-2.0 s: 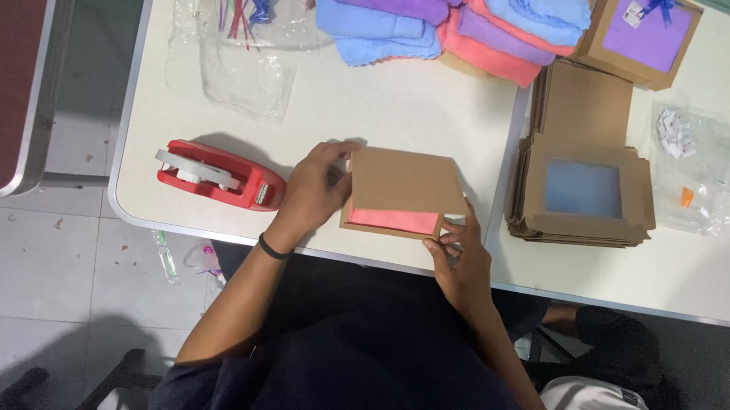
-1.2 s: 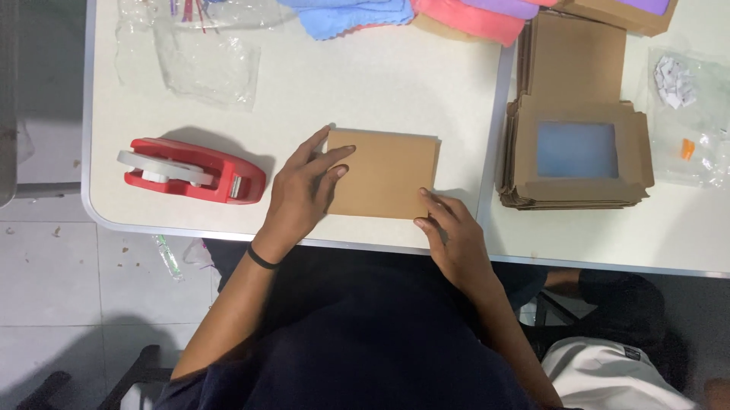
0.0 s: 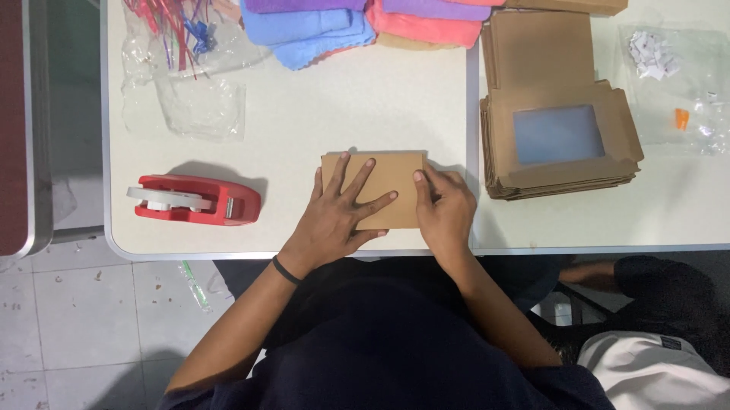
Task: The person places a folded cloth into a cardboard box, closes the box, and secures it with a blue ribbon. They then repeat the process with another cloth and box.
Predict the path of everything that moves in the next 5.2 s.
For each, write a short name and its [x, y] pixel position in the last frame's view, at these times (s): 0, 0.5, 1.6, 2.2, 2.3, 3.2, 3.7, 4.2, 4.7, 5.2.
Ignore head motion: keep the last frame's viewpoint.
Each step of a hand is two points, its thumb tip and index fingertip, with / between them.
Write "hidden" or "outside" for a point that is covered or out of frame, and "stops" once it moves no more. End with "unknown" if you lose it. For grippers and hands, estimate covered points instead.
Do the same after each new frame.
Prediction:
cardboard window box with pink cloth: [374, 190] [374, 190] [394, 188] [400, 199] [395, 176] [399, 162] [380, 167] stops
left hand: [390, 235]/[398, 196] [397, 236]/[397, 219] [341, 170]/[349, 151] [358, 175]/[362, 149] [342, 163]/[342, 137] [363, 191]/[346, 179] [399, 209]/[383, 136] [398, 206]/[375, 126] [399, 207]/[375, 133] [397, 202]/[373, 134]
right hand: [418, 173]/[425, 164] [419, 175]/[419, 160] [402, 174]/[432, 142] [446, 152]/[450, 111] [455, 158]/[458, 115] [447, 150]/[457, 125] [422, 146]/[434, 134] [422, 148]/[427, 136] [433, 131]/[425, 136] [429, 131]/[429, 129]

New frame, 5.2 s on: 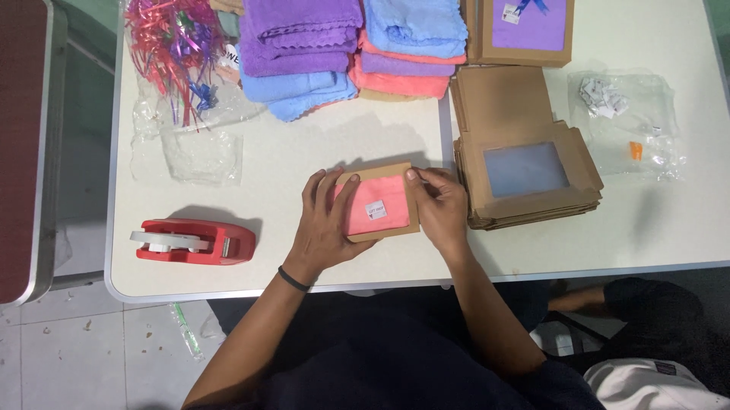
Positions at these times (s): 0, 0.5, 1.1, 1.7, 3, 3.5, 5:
cardboard window box with pink cloth: [366, 204] [366, 201] [366, 202] [367, 203] [357, 187] [356, 193] [349, 200]
left hand: [385, 236]/[360, 176] [387, 233]/[358, 174] [400, 250]/[366, 172] [385, 245]/[382, 174] [343, 223]/[349, 213] [375, 193]/[385, 164] [393, 163]/[388, 167]
right hand: [410, 171]/[410, 169] [418, 171]/[409, 160] [409, 180]/[409, 169] [401, 200]/[415, 180] [385, 222]/[386, 203] [392, 218]/[392, 218] [391, 220]/[394, 219]

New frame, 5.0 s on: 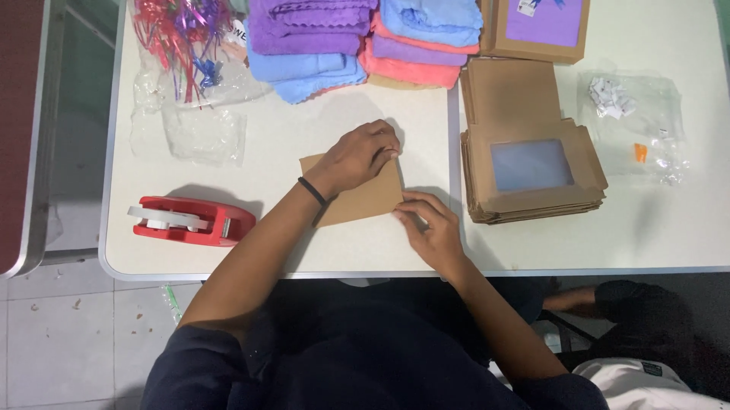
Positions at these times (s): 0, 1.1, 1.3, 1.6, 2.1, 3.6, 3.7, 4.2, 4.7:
cardboard window box with pink cloth: [352, 187] [351, 187] [350, 187] [348, 188] [345, 193] [352, 187] [353, 187] [353, 188] [333, 206]
strip of clear tape: hidden hidden hidden hidden hidden [240, 222] [238, 223] [248, 214] [367, 207]
left hand: [398, 152]/[393, 156] [398, 165]/[395, 160] [395, 168]/[396, 163] [388, 210]/[398, 188] [386, 219]/[389, 201] [392, 210]/[403, 189] [392, 211]/[403, 190] [393, 214]/[403, 192] [362, 211]/[374, 200]
right hand: [394, 209]/[397, 208] [392, 206]/[396, 202] [392, 207]/[395, 196] [388, 210]/[394, 201] [278, 225]/[282, 210] [238, 232]/[239, 211] [234, 231]/[234, 212] [252, 222]/[243, 202] [363, 224]/[370, 191]

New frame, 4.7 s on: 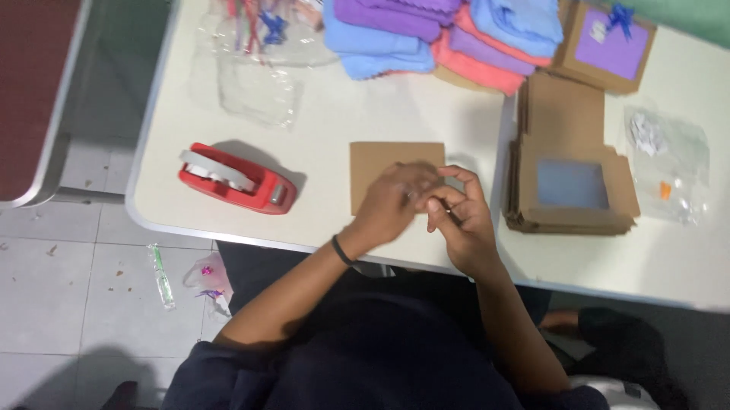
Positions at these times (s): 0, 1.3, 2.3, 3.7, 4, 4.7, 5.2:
cardboard window box with pink cloth: [397, 180] [406, 173] [409, 174] [424, 202] [431, 219] [440, 226] [427, 233]
strip of clear tape: [437, 187] [438, 209] hidden hidden hidden hidden hidden
left hand: [427, 191]/[442, 182] [423, 194]/[438, 177] [412, 220]/[416, 195] [411, 189]/[405, 169] [423, 186]/[418, 176] [413, 176]/[425, 185] [419, 172]/[424, 200]
right hand: [432, 203]/[441, 171] [425, 216]/[452, 201] [430, 215]/[429, 205] [460, 203]/[457, 188] [459, 213]/[456, 191] [459, 235]/[461, 196] [466, 221]/[452, 213]

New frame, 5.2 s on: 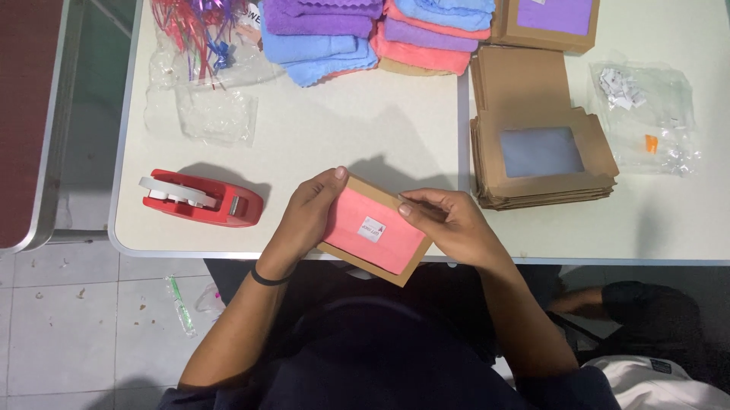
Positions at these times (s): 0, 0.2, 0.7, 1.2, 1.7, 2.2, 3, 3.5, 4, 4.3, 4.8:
cardboard window box with pink cloth: [374, 228] [382, 221] [368, 189] [400, 214] [370, 194] [363, 193] [377, 198] stops
blue ribbon bow: [219, 56] [219, 56] [219, 56] [219, 56] [219, 56] [219, 56] [219, 56] [219, 56] [288, 115] [341, 160] [385, 221]
left hand: [345, 168]/[364, 196] [347, 171]/[364, 183] [385, 201]/[357, 176] [354, 195]/[366, 177] [321, 183]/[309, 154] [351, 202]/[350, 169] [269, 165]/[260, 161] [249, 89]/[232, 56] [276, 92]/[241, 85] [340, 169]/[330, 148] [381, 221]/[382, 190]
right hand: [404, 209]/[396, 205] [405, 204]/[398, 203] [413, 190]/[403, 188] [442, 190]/[442, 169] [427, 197]/[427, 197] [385, 205]/[387, 178] [417, 207]/[416, 198] [434, 227]/[428, 217] [441, 229]/[439, 220] [440, 230]/[437, 222] [454, 224]/[450, 196]

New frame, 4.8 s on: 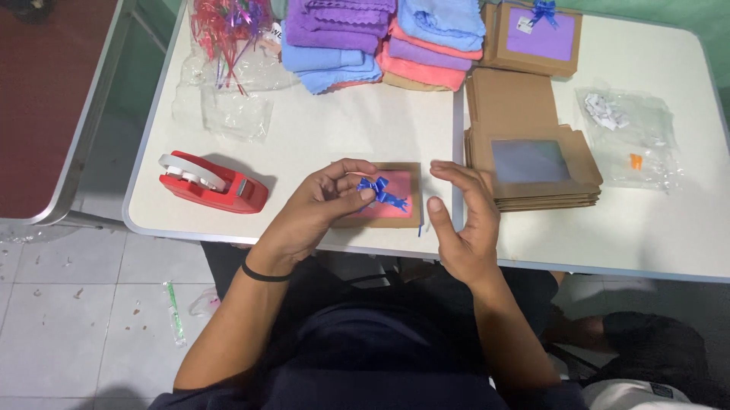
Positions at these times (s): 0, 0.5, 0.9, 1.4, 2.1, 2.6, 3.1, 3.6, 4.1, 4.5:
blue ribbon bow: [375, 190] [382, 206] [392, 206] [405, 212] [396, 213] [395, 220] [394, 217] [382, 193] [368, 171] [363, 168]
left hand: [372, 194]/[376, 171] [384, 187]/[386, 185] [410, 231]/[401, 193] [413, 235]/[408, 188] [406, 222]/[409, 191] [394, 231]/[405, 199] [381, 221]/[396, 204] [367, 187]/[380, 178] [345, 168]/[355, 162] [337, 166]/[347, 165]
right hand: [436, 193]/[434, 170] [402, 225]/[399, 186] [394, 223]/[409, 191] [408, 228]/[414, 205] [410, 225]/[408, 210] [409, 226]/[403, 217] [401, 229]/[399, 211] [401, 204]/[394, 186] [378, 172]/[383, 172] [383, 168]/[378, 164]

